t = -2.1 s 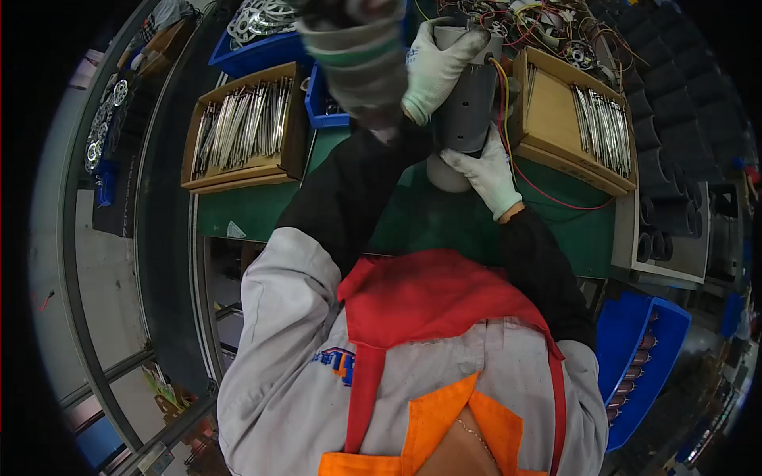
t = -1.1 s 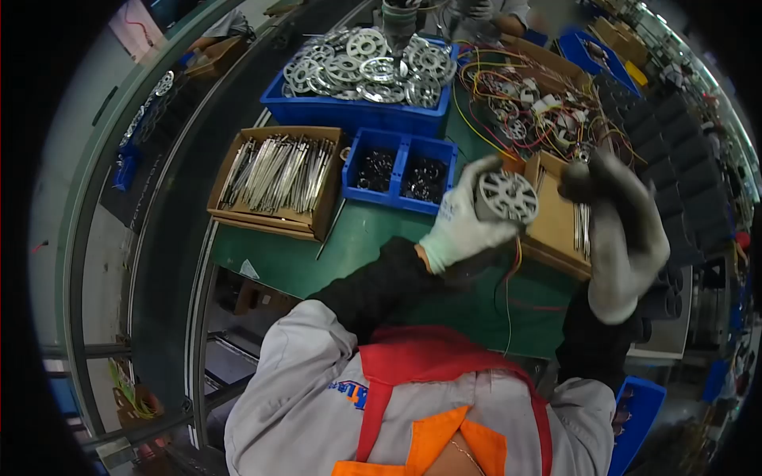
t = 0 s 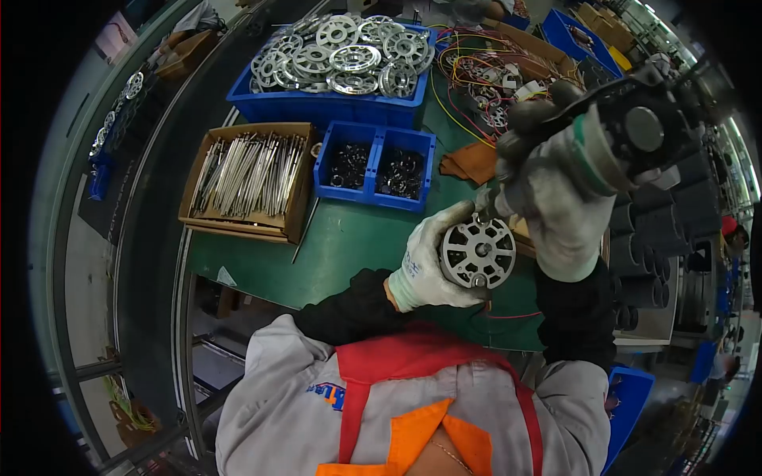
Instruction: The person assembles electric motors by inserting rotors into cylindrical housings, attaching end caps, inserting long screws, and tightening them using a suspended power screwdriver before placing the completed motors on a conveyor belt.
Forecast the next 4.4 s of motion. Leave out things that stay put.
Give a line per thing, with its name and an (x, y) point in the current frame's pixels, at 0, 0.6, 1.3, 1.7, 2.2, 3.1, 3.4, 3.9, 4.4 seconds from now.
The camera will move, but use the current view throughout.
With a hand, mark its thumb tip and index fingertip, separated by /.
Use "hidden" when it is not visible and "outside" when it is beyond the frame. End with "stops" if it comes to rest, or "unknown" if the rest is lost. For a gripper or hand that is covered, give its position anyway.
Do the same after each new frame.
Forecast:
assembled grey motor with wires: (477, 252) (478, 255) (457, 260) (462, 253) (471, 250) (471, 253) (383, 252) (181, 282) (138, 232)
pneumatic power screwdriver: (607, 143) (580, 145) (582, 273) (593, 260) (572, 150) (542, 184) stops
left hand: (481, 295)/(461, 207) (482, 296)/(461, 205) (473, 283)/(465, 200) (475, 287)/(464, 203) (474, 295)/(461, 205) (464, 295)/(452, 214) (415, 302)/(434, 206) (216, 300)/(225, 226) (156, 235)/(133, 244)
right hand: (520, 173)/(534, 104) (500, 187)/(512, 138) (475, 316)/(517, 198) (526, 307)/(539, 156) (498, 191)/(520, 102) (504, 286)/(505, 242) (523, 284)/(511, 240) (339, 289)/(319, 269) (440, 185)/(451, 134)

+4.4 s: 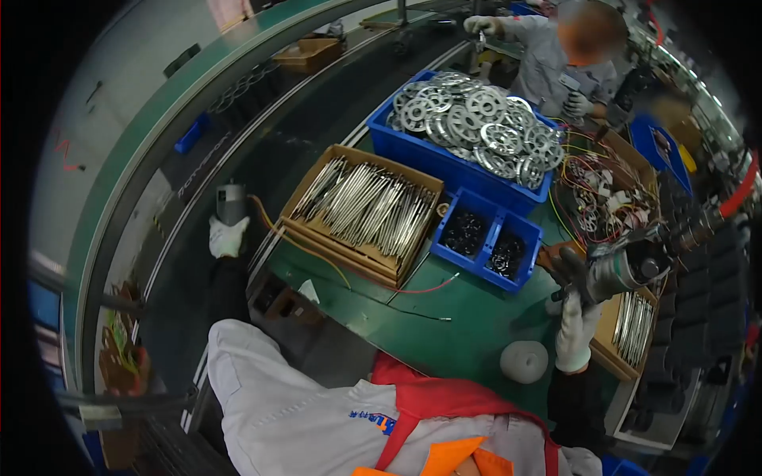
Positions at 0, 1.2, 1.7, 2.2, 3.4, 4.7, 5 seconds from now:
assembled grey motor with wires: (231, 208) (240, 204) (286, 171) stops
silver spoked end cap: hidden (545, 310) (533, 356) (541, 361) (541, 361) (535, 356) (529, 345)
red rotor with copper windings: hidden hidden hidden hidden outside (569, 413) (570, 415)
left hand: (245, 218)/(214, 214) (221, 248)/(230, 252) (461, 258)/(472, 246) (507, 248)/(502, 245) (520, 245)/(520, 242) (520, 384)/(540, 329) (515, 373)/(534, 315)
right hand: (572, 288)/(584, 248) (564, 320)/(565, 304) (525, 376)/(538, 367) (612, 446)/(627, 438) outside (574, 412)/(592, 388) (572, 412)/(588, 389)

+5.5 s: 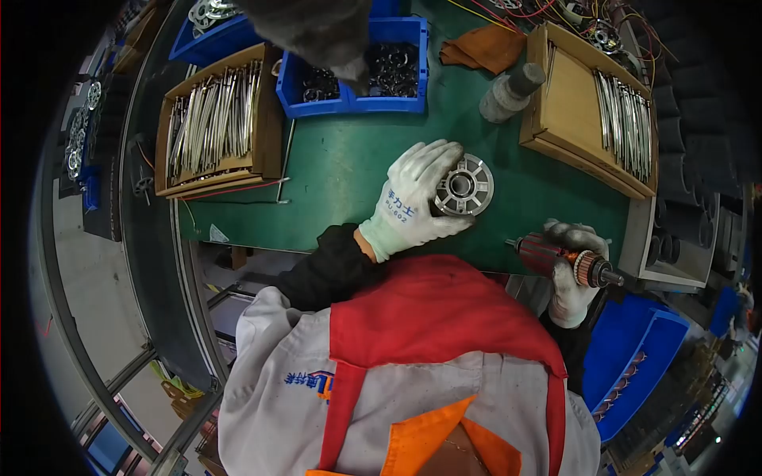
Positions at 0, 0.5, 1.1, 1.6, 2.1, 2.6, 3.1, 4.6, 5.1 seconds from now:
silver spoked end cap: (463, 186) (457, 188) (446, 202) (459, 196) (471, 187) (484, 178) (484, 179) hidden hidden
red rotor with copper windings: (562, 261) (540, 208) (488, 171) (472, 169) hidden hidden hidden hidden hidden
grey stepped guide sleeve: (511, 93) (511, 93) (511, 93) (511, 93) (617, 164) (642, 169) (642, 169) (642, 169) (661, 128)
grey cylindrical motor housing: (719, 163) (719, 163) (719, 163) (719, 163) (719, 163) (722, 164) (714, 191) (630, 102) (476, 172)
left hand: (467, 221)/(459, 152) (460, 217)/(458, 153) (461, 218)/(460, 170) (463, 226)/(454, 150) (461, 190)/(464, 159) (455, 211)/(437, 145) (423, 244)/(434, 226) (611, 284)/(678, 54) (502, 228)/(518, 124)
right hand: (554, 265)/(571, 235) (498, 213)/(527, 177) (448, 187)/(453, 155) (538, 103)/(591, 62) (603, 232)/(639, 118) (735, 166)/(738, 165) (740, 176)/(731, 188) (513, 205)/(528, 155) (524, 239)/(555, 83)

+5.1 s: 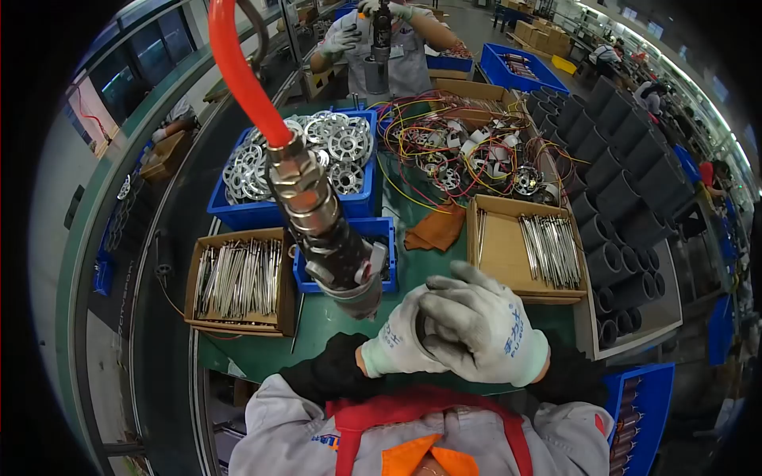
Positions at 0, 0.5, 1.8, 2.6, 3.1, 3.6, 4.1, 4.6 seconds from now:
grey stepped guide sleeve: (483, 285) (488, 263) (452, 259) stops
grey cylindrical motor housing: (426, 327) (437, 325) (435, 326) (425, 325) (442, 325) stops
wired grey end cap: hidden hidden hidden hidden hidden (444, 167) (443, 151) (472, 154)
left hand: (447, 358)/(444, 295) (444, 359)/(430, 296) (433, 346)/(418, 302) (326, 267)/(327, 259) (339, 253)/(338, 243) (317, 285)/(315, 279) (426, 313)/(431, 300) (425, 332)/(437, 321)
right hand: (430, 351)/(420, 297) (513, 258)/(525, 192) (447, 357)/(441, 297) (446, 360)/(444, 294) (535, 190)/(532, 173) (442, 170)/(447, 165) (423, 173)/(433, 156) (486, 142)/(486, 141)

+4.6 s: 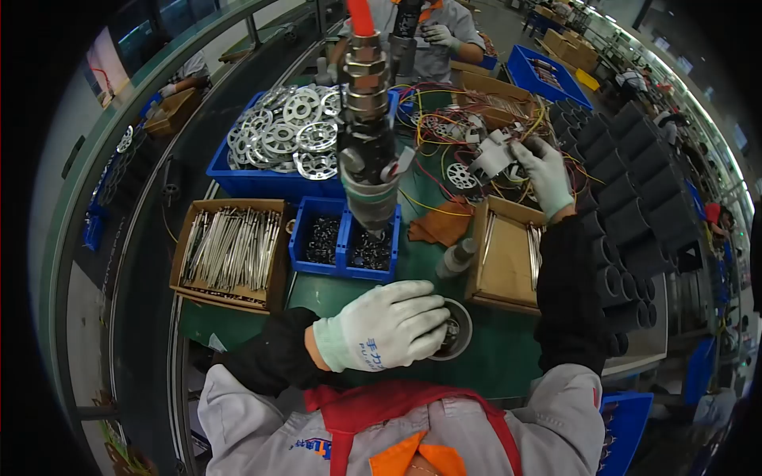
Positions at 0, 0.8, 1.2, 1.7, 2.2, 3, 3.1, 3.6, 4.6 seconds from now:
wired grey end cap: (497, 155) (526, 374) (517, 382) (511, 333) (490, 321) (455, 327) (443, 324) (440, 329) (434, 334)
left hand: (428, 337)/(443, 327) (511, 378)/(523, 352) (495, 419)/(513, 342) (432, 361)/(442, 333) (440, 347)/(450, 313) (405, 357)/(417, 262) (404, 359)/(420, 269) (436, 345)/(448, 306) (251, 250)/(242, 245)
right hand: (513, 145)/(512, 144) (515, 405)/(533, 393) (506, 432)/(548, 382) (494, 365)/(537, 299) (479, 353)/(514, 286) (452, 373)/(470, 292) (441, 367)/(453, 296) (433, 361)/(454, 305) (459, 369)/(486, 284)

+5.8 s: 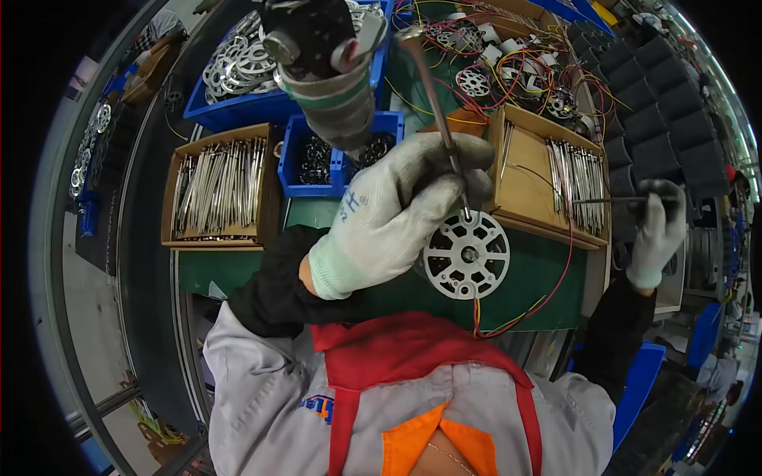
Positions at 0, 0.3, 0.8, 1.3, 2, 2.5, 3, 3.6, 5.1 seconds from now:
wired grey end cap: (466, 253) (466, 253) (464, 253) (458, 244) (454, 244) (456, 241) (451, 241) (455, 242) (459, 238)
long steel screw: (441, 125) (541, 191) (473, 217) stops
long steel screw: (621, 200) (579, 305) (528, 312) (465, 295) hidden hidden hidden hidden hidden
left hand: (455, 186)/(478, 150) (474, 233)/(498, 182) (459, 271)/(468, 196) (454, 274)/(452, 200) (465, 274)/(452, 204) (465, 274)/(457, 201) (452, 273)/(455, 202) (463, 272)/(454, 202) (463, 263)/(466, 203)
right hand: (655, 193)/(655, 177) (643, 328)/(646, 310) (535, 361)/(557, 328) (476, 299)/(466, 272) (460, 314)/(475, 275) (454, 310)/(471, 275) (459, 309)/(464, 276) (458, 310)/(464, 275) (459, 308)/(456, 277)

